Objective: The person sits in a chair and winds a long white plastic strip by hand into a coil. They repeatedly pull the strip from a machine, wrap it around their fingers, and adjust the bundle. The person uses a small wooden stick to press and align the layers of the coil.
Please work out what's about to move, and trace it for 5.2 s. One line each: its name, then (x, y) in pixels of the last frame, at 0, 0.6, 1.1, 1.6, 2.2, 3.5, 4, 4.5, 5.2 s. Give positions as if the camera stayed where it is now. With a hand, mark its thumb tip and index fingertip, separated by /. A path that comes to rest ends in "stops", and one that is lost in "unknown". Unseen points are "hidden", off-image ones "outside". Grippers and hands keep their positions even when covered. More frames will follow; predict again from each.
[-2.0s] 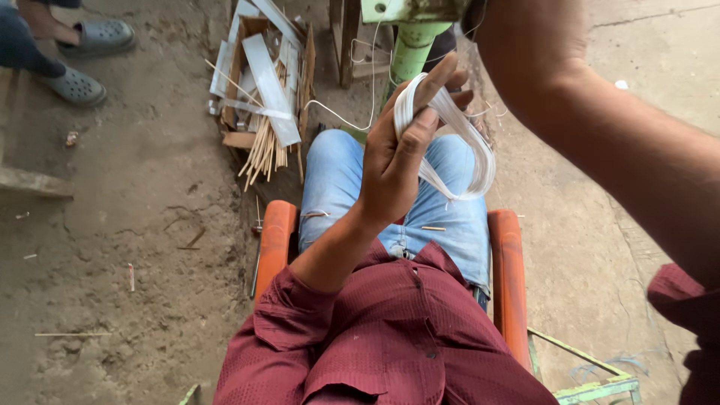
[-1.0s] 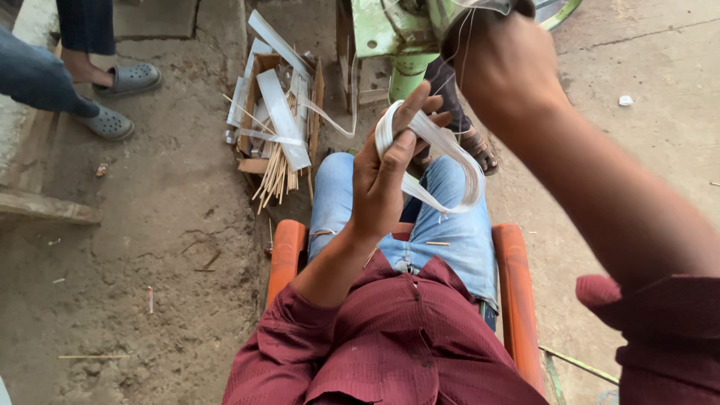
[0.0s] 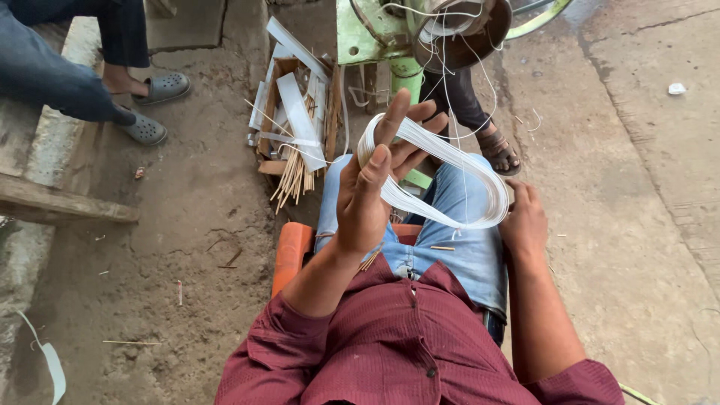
coil of white plastic strip: (439, 151) (442, 152) (442, 152) (441, 152) (447, 167) (460, 155) (454, 141) (442, 124) (457, 150)
right hand: (502, 201)/(508, 180) (499, 200)/(506, 186) (498, 201)/(504, 188) (540, 187)/(536, 183) (486, 177)/(498, 123) (478, 149)/(493, 98) (507, 108)/(509, 97) (443, 176)/(503, 92) (488, 138)/(498, 99)

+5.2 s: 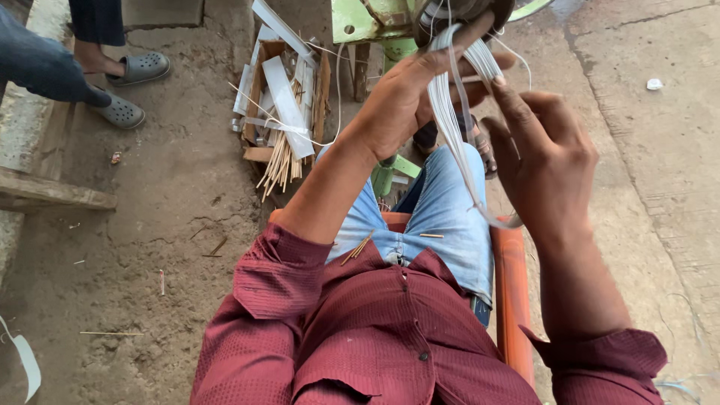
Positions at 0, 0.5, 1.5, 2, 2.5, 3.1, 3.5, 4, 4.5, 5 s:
coil of white plastic strip: (456, 129) (459, 118) (454, 114) (455, 124) (450, 124) (450, 123) (453, 113) (454, 114) (454, 124) (439, 125)
left hand: (441, 46)/(483, 16) (455, 45)/(490, 15) (456, 47)/(491, 11) (451, 59)/(485, 25) (452, 66)/(484, 24) (454, 66)/(482, 38) (466, 51)/(483, 32) (460, 56)/(479, 27) (458, 62)/(489, 31) (442, 61)/(474, 36)
right hand: (487, 118)/(499, 76) (507, 106)/(494, 73) (502, 104)/(500, 65) (498, 107)/(498, 70) (492, 115)/(496, 77) (508, 108)/(506, 73) (516, 110)/(517, 66) (515, 107)/(516, 67) (515, 108)/(508, 72) (498, 109)/(491, 75)

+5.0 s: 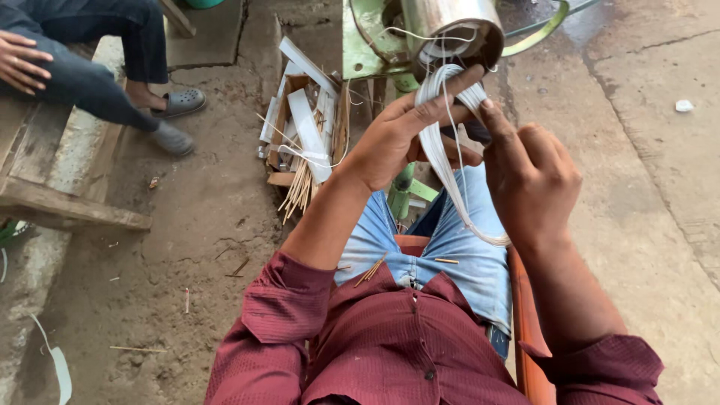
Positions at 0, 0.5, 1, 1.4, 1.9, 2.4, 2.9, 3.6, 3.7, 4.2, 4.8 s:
left hand: (440, 96)/(472, 70) (443, 97)/(475, 74) (448, 99)/(476, 71) (446, 99)/(478, 72) (445, 98)/(482, 70) (446, 96)/(479, 68) (447, 98)/(482, 69) (447, 97)/(482, 67) (447, 98)/(482, 68) (445, 95)/(478, 65) (452, 93)/(488, 62)

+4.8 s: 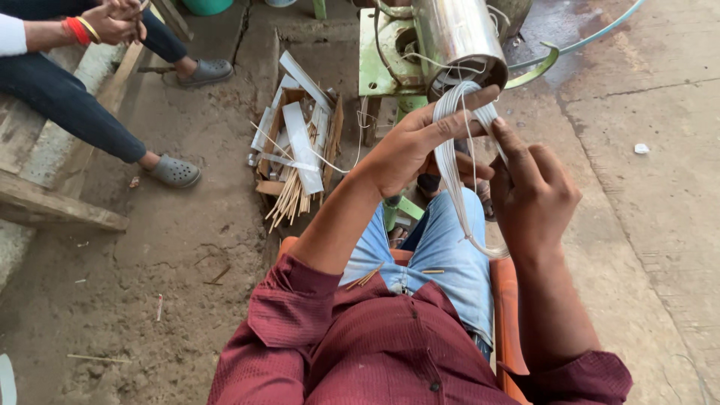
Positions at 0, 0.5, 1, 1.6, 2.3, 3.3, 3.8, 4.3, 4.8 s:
coil of white plastic strip: (453, 166) (458, 177) (458, 176) (461, 178) (464, 179) (458, 178) stops
left hand: (462, 115)/(491, 92) (468, 119)/(497, 99) (468, 118)/(499, 98) (472, 118)/(502, 99) (469, 120)/(505, 99) (467, 123)/(494, 100) stops
right hand: (508, 158)/(499, 124) (488, 167)/(506, 127) (499, 169)/(507, 128) stops

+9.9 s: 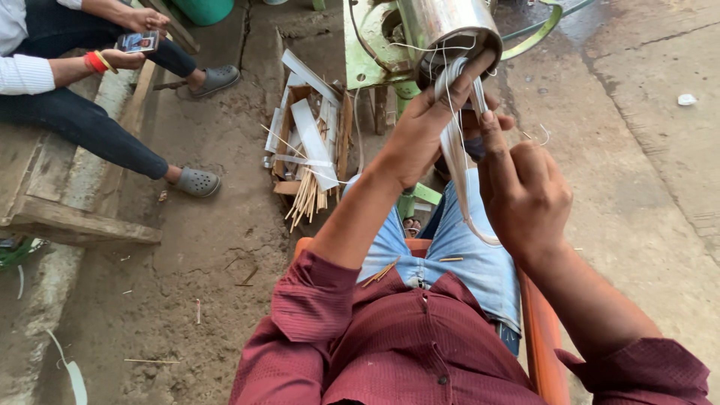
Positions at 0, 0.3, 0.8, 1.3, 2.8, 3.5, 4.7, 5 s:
coil of white plastic strip: (459, 149) (453, 145) (442, 158) (441, 173) (476, 161) (460, 175) (458, 144) (465, 149)
left hand: (462, 85)/(488, 59) (451, 101)/(485, 60) (424, 106)/(449, 110) (415, 114)/(439, 120) (437, 94)/(458, 81) (434, 127)/(454, 123) (441, 67)/(489, 62) (457, 56)/(498, 59)
right hand: (494, 146)/(488, 110) (502, 148)/(499, 104) (497, 153)/(493, 112) (490, 146)/(494, 118) (517, 128)/(505, 127) (486, 139)/(480, 144) (504, 140)/(496, 106) (494, 141)/(491, 109)

